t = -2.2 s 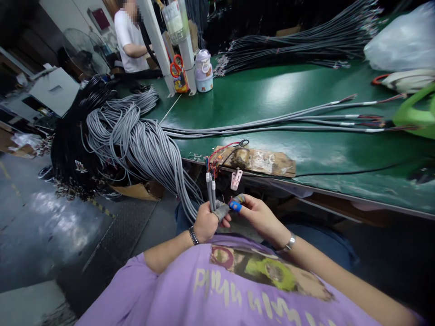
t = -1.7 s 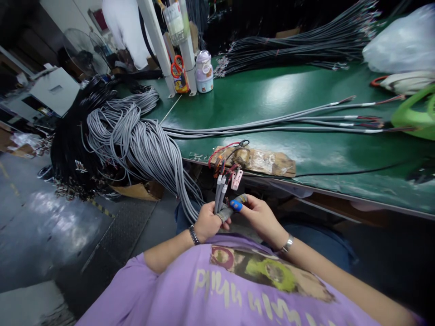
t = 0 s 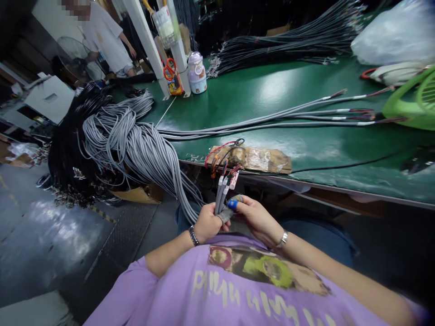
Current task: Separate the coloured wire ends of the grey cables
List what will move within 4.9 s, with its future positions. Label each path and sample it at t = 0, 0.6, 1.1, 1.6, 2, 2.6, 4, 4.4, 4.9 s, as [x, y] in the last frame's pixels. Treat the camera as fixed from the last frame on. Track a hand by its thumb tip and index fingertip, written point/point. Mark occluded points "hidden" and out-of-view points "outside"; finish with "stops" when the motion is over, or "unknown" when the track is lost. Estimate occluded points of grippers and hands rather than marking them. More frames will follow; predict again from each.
bunch of grey cables with coloured wire ends: [221, 195] [216, 195] [212, 185] [221, 182] [228, 191] [215, 180] [217, 184] [218, 184] [213, 186]
left hand: [235, 211]/[228, 216] [231, 210]/[225, 215] [231, 201]/[224, 207] [239, 201]/[230, 206] [242, 212]/[232, 216] [233, 198]/[228, 204] [236, 197]/[231, 203] [236, 195]/[231, 202] [233, 198]/[228, 204]
right hand: [227, 202]/[232, 206] [228, 206]/[230, 208] [240, 173]/[234, 186] [236, 177]/[234, 185] [232, 202]/[232, 192] [232, 174]/[231, 184] [238, 169]/[228, 182] [236, 167]/[227, 181] [237, 167]/[230, 179]

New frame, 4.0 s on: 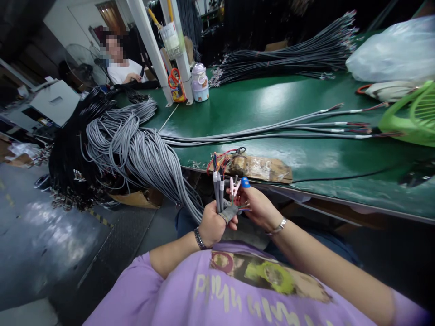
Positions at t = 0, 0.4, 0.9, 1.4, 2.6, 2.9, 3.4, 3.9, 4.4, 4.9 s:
right hand: [240, 177]/[229, 190] [238, 175]/[229, 189] [239, 176]/[231, 186] [238, 175]/[229, 185] [238, 180]/[231, 185] [240, 184]/[231, 195] [231, 206]/[231, 206] [231, 202]/[235, 205] [239, 179]/[232, 193] [241, 177]/[230, 188]

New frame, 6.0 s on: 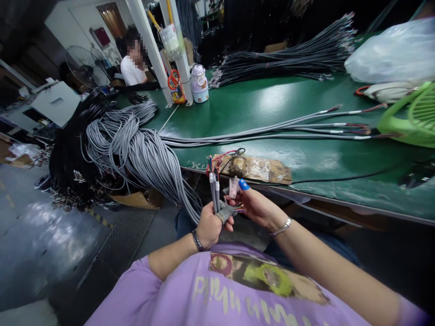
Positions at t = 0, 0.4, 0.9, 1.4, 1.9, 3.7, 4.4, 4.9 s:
bunch of grey cables with coloured wire ends: [215, 192] [226, 201] [218, 197] [216, 200] [212, 198] [216, 189] [214, 192] [219, 190]
left hand: [234, 206]/[229, 210] [240, 220]/[234, 224] [234, 209]/[229, 213] [232, 211]/[228, 215] [229, 209]/[226, 214] [237, 205]/[235, 211] [234, 204]/[231, 210] [237, 202]/[235, 208]
right hand: [238, 181]/[230, 195] [227, 213]/[229, 215] [239, 211]/[239, 210] [228, 205]/[234, 210] [228, 204]/[231, 208] unknown

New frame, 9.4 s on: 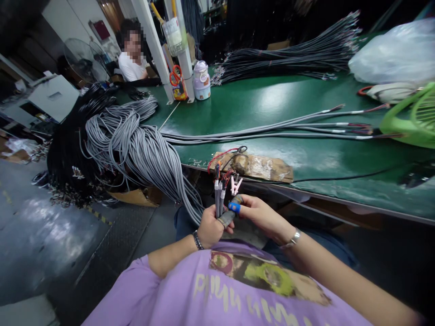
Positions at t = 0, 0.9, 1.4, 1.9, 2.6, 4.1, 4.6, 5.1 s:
bunch of grey cables with coloured wire ends: [219, 199] [216, 198] [214, 186] [215, 188] [226, 202] [217, 200] [213, 196] [211, 196]
left hand: [235, 211]/[228, 214] [233, 210]/[227, 214] [235, 198]/[231, 203] [235, 201]/[230, 206] [242, 220]/[237, 223] [234, 212]/[229, 218] [230, 208]/[226, 214] [228, 207]/[226, 212]
right hand: [229, 206]/[234, 210] [232, 199]/[238, 203] [242, 176]/[231, 186] [244, 176]/[231, 190] [226, 208]/[230, 212] [228, 208]/[234, 211] [227, 204]/[230, 206] [229, 204]/[236, 208]

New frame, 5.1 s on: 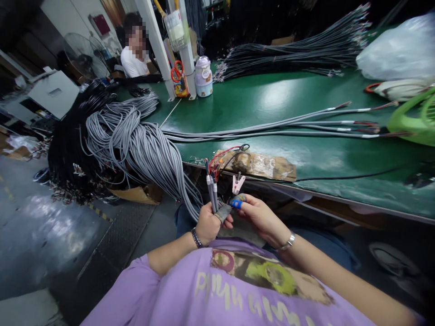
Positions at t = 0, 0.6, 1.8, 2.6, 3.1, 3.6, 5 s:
bunch of grey cables with coloured wire ends: [213, 195] [218, 196] [217, 185] [213, 191] [210, 187] [215, 189] [215, 189]
left hand: [230, 205]/[227, 210] [235, 209]/[229, 214] [240, 197]/[239, 204] [236, 202]/[236, 209] [234, 196]/[235, 202] [236, 197]/[236, 204] [234, 197]/[230, 201]
right hand: [231, 202]/[237, 207] [231, 206]/[236, 209] [243, 173]/[233, 185] [245, 172]/[234, 184] [241, 176]/[241, 187] [245, 172]/[230, 186] [246, 172]/[233, 182]

